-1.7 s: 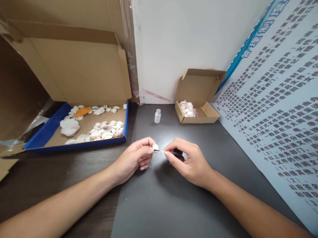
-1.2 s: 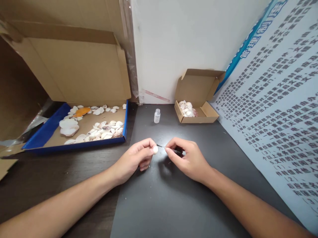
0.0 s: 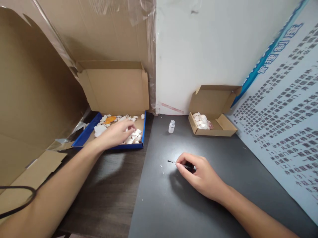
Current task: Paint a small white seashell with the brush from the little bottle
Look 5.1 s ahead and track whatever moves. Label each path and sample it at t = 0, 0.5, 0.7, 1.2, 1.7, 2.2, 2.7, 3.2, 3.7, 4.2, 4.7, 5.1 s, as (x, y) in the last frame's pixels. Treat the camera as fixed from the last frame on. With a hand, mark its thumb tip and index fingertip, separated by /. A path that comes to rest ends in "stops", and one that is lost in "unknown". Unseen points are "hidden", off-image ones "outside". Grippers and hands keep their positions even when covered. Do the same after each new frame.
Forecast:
small brush with black cap handle: (182, 165) (182, 166) (181, 166) (191, 152) (197, 150) (203, 144) (204, 143) (206, 148) (196, 151) (195, 151) (200, 149) (205, 147)
small clear bottle: (171, 127) (171, 127) (171, 127) (171, 127) (174, 125) (178, 149) (180, 149) (181, 151) (180, 153) (181, 153) (181, 153) (182, 149)
left hand: (134, 129)/(134, 132) (137, 121)/(136, 118) (135, 120)/(134, 118) (166, 125)/(164, 124) (177, 128)/(174, 132) (183, 152)/(176, 153) (184, 154)/(177, 153) stops
right hand: (178, 165)/(180, 171) (178, 167)/(179, 172) (178, 167)/(180, 172) (187, 151)/(188, 156) (195, 148)/(194, 154) (201, 141)/(202, 146) (202, 143)/(203, 145) (203, 146)/(204, 150) (195, 148)/(195, 152) (195, 148)/(191, 148) (202, 145)/(198, 149) (208, 143)/(204, 147)

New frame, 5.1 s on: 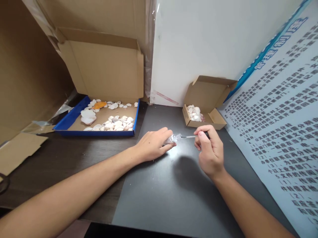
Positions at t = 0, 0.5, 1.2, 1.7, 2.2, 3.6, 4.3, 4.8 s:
small brush with black cap handle: (196, 136) (204, 130) (196, 134) (192, 133) (188, 132) (182, 135) (179, 138) (175, 142)
small clear bottle: (173, 138) (167, 124) (167, 113) stops
left hand: (175, 144)/(170, 142) (171, 128)/(165, 128) (170, 116)/(166, 114) (169, 118)/(164, 114) (164, 122)/(162, 117) (169, 120)/(165, 119) (165, 143)/(165, 142) (166, 143)/(161, 140)
right hand: (199, 132)/(194, 136) (206, 125)/(201, 130) (201, 127)/(196, 138) (193, 130)/(193, 136) (187, 134)/(188, 137) (182, 136)/(184, 141) (178, 138)/(179, 144) (174, 142)/(175, 149)

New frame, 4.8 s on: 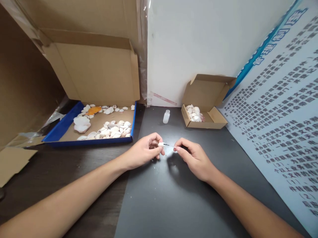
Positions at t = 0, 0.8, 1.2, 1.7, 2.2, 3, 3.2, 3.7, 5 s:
left hand: (167, 149)/(161, 146) (168, 148)/(163, 148) (167, 150)/(162, 150) (167, 151)/(162, 151) (165, 153)/(160, 152) (166, 152)/(161, 151) (166, 152)/(161, 151) (170, 152)/(162, 151) (171, 154)/(163, 153)

